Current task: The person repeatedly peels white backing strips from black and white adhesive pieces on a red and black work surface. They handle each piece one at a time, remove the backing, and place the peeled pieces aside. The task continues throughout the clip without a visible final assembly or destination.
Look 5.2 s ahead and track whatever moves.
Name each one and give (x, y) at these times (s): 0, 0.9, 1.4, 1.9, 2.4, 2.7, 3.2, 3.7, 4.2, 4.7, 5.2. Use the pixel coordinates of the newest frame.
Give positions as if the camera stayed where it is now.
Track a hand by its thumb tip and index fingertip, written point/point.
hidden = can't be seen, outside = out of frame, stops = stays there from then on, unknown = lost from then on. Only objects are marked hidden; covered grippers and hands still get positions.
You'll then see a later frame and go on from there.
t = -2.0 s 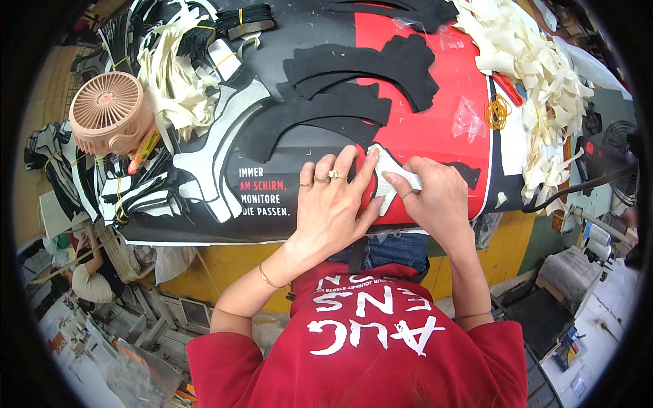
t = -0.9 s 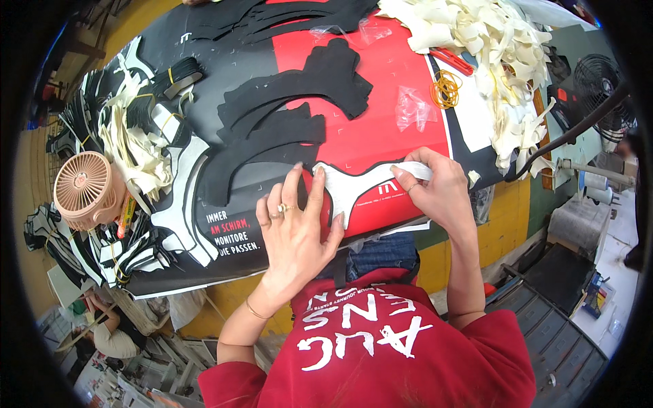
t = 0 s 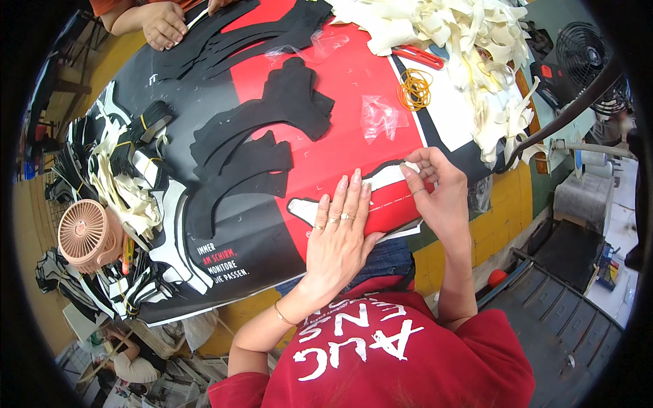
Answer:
white Y-shaped adhesive piece: (365, 184) (346, 189) (357, 172) (367, 162) (339, 206) (328, 208) (228, 286) (194, 218) (185, 214) (172, 246) (172, 246)
black Y-shaped fabric piece: (371, 172) (357, 179) (370, 161) (380, 151) (351, 189) (344, 196) (250, 259) (208, 219) (199, 210) hidden hidden
black Y-shaped fabric piece: (240, 178) (240, 178) (240, 178) (240, 178) (240, 178) (240, 178) (240, 178) (226, 183) (221, 220) (304, 208) (349, 215)
right hand: (406, 168)/(412, 159) (414, 167)/(425, 132) (378, 155)/(379, 119) (393, 142)/(400, 107) (384, 175)/(393, 138) (350, 205)/(345, 182) (268, 263)/(262, 237) (244, 185)/(235, 158) (282, 185)/(285, 177) (348, 183)/(355, 170) (416, 46)/(430, 37)

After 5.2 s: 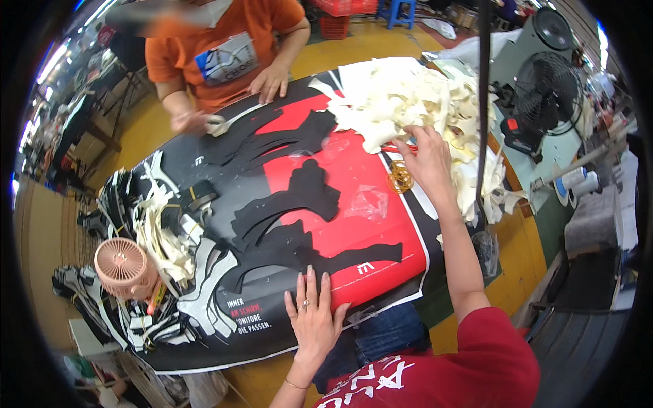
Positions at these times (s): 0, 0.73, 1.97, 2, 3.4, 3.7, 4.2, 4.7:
cream Y-shaped piece: hidden hidden (340, 228) (339, 227) (290, 187) stops
left hand: (345, 303)/(323, 276) (347, 289)/(324, 259) (350, 249)/(337, 226) (347, 249)/(334, 227) (361, 300)/(353, 284) (371, 296)/(364, 273) (347, 301)/(333, 272) (386, 290)/(387, 271)
right hand: (398, 140)/(408, 130) (412, 131)/(424, 116) (369, 219)/(356, 209) (368, 220)/(354, 208) (312, 205)/(330, 144) (422, 163)/(429, 155) (463, 163)/(464, 147) (472, 123)/(463, 125)

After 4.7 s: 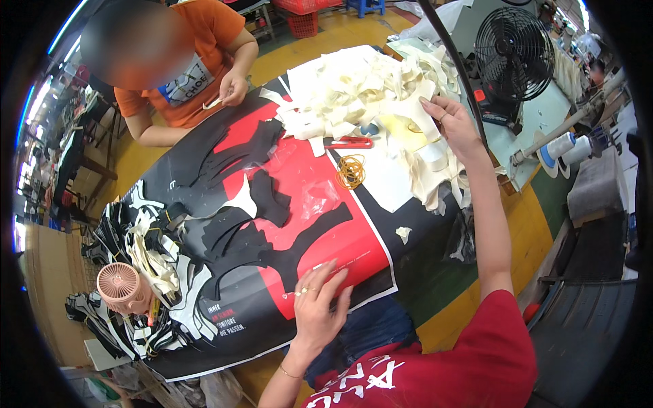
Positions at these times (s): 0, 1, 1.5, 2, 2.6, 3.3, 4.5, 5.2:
cream Y-shaped backing strip: (420, 110) (329, 180) (332, 194) (297, 149) (293, 132) stops
white Y-shaped adhesive piece: hidden hidden hidden (418, 138) (382, 153) (365, 154) (322, 258) (332, 280)
left hand: (347, 289)/(343, 270) (311, 202)/(328, 196) (316, 200)/(326, 195) (276, 148)/(285, 148) (364, 157)/(354, 138) (338, 151)/(343, 157) (337, 277)/(296, 236) (328, 309)/(306, 285)
right hand: (424, 103)/(416, 107) (328, 208)/(327, 196) (339, 197)/(339, 194) (440, 124)/(429, 118) (388, 149)/(392, 154) (386, 136)/(380, 145) (318, 243)/(319, 249) (330, 268)/(333, 263)

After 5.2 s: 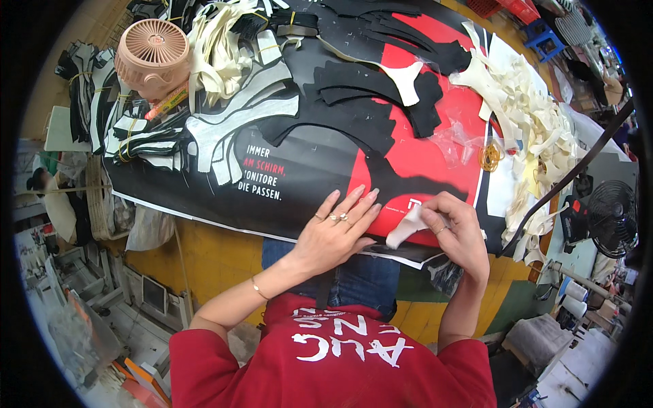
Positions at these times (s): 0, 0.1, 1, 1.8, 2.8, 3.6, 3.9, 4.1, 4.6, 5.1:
black Y-shaped fabric piece: (391, 184) (391, 184) (380, 204) (376, 201) (390, 209) (393, 210) (412, 190) (409, 202) (448, 183) (435, 194)
white Y-shaped adhesive piece: (410, 222) (397, 225) (390, 195) (387, 195) (387, 212) (397, 215) (404, 199) (392, 208) (402, 219) (408, 229)
left hand: (368, 240)/(376, 204) (358, 245)/(367, 212) (347, 201)/(371, 179) (345, 208)/(372, 185) (371, 221)/(366, 188) (364, 258)/(393, 221) (376, 247)/(395, 200) (362, 234)/(378, 208) (417, 197)/(424, 185) (434, 196)/(443, 180)
right hand: (422, 213)/(423, 209) (409, 209)/(412, 209) (398, 176)/(399, 182) (395, 176)/(397, 185) (418, 218)/(429, 220) (412, 215)/(427, 218) (428, 195)/(439, 198) (405, 207)/(429, 205) (415, 204)/(427, 201) (386, 247)/(406, 253)

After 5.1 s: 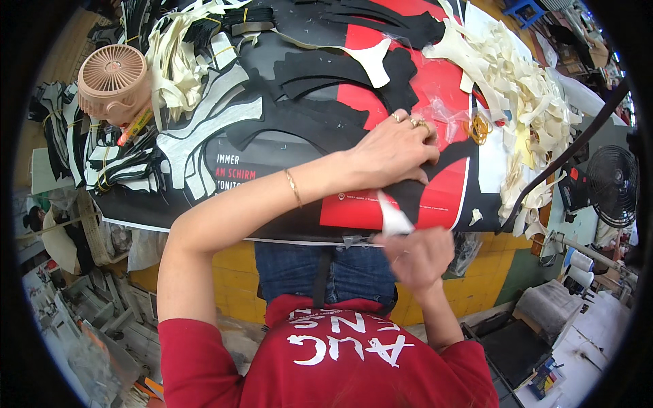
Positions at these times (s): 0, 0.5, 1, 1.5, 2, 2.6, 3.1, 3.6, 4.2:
black Y-shaped fabric piece: (420, 178) (371, 167) stops
white Y-shaped adhesive piece: (395, 218) (433, 225) (425, 233) (399, 198) (390, 194) (387, 196) (384, 185) stops
left hand: (421, 180)/(429, 161) (397, 225)/(414, 156) (401, 237)/(417, 195) (345, 238)/(358, 212) (345, 237)/(352, 213) (353, 242)/(364, 209) (353, 240)/(364, 210) (355, 251)/(368, 211) (364, 214)/(361, 180)
right hand: (374, 240)/(395, 244) (438, 212)/(443, 201) (425, 238)/(417, 222) (399, 197)/(395, 187) (386, 190)/(387, 182) (394, 191)/(387, 184) (390, 172)/(400, 158) (390, 176)/(396, 162) (386, 174)/(397, 162)

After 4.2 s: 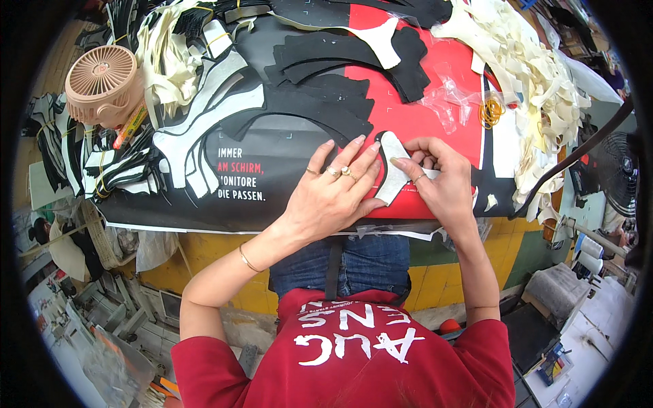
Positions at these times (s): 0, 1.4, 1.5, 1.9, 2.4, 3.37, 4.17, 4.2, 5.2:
black Y-shaped fabric piece: (384, 163) (400, 173) (402, 175) (397, 171) (410, 161) (413, 180) (232, 122) (234, 119) hidden
white Y-shaped adhesive piece: (398, 170) (400, 174) (400, 173) (395, 169) (424, 168) (419, 177) (220, 112) (227, 107) (236, 134)
left hand: (376, 202)/(373, 167) (392, 195)/(397, 140) (389, 194)/(394, 140) (368, 193)/(376, 142) (381, 203)/(407, 162) (397, 226)/(412, 175) (214, 139)/(200, 109) (230, 139)/(216, 106) (350, 167)/(362, 147)
right hand: (399, 160)/(409, 147) (397, 155)/(407, 146) (402, 157)/(417, 146) (434, 173)/(446, 178) (425, 167)/(440, 168) (462, 174)/(477, 170) (347, 145)/(365, 121) (330, 142)/(349, 113) (537, 203)/(546, 189)

